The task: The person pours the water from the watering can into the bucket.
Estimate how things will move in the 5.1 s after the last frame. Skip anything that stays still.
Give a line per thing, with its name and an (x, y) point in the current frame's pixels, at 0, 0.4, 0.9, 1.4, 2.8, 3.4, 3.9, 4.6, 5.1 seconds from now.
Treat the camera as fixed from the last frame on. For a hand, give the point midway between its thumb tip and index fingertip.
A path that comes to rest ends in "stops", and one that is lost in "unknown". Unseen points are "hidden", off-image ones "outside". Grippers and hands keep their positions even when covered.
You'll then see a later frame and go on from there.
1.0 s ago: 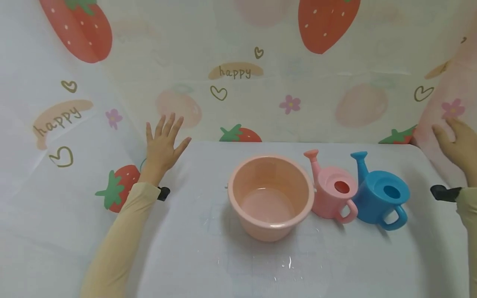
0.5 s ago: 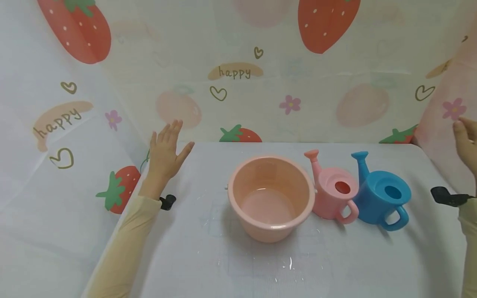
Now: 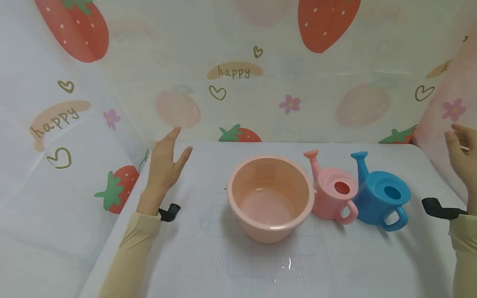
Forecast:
left hand: (187, 139) (189, 145) (205, 156) (222, 166) (234, 177) unknown
right hand: (434, 131) (427, 132) (411, 143) (390, 161) (345, 190) (339, 194) (338, 203) (333, 202) (338, 200)

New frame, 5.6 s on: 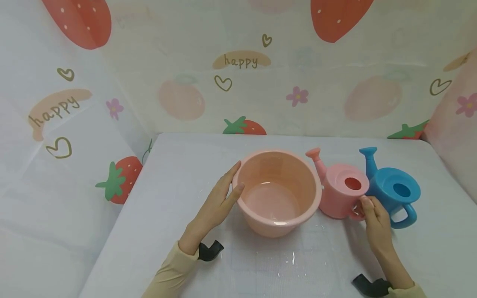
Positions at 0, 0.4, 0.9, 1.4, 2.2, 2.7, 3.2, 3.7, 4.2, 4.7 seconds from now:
pink watering can: (344, 190) (347, 189) (356, 182) (359, 176) (363, 170) (362, 172) (361, 178) (361, 183) (363, 185) (364, 187)
right hand: (348, 197) (355, 196) (366, 190) (371, 180) (379, 171) (379, 168) (380, 171) (377, 173) (377, 176) (379, 177)

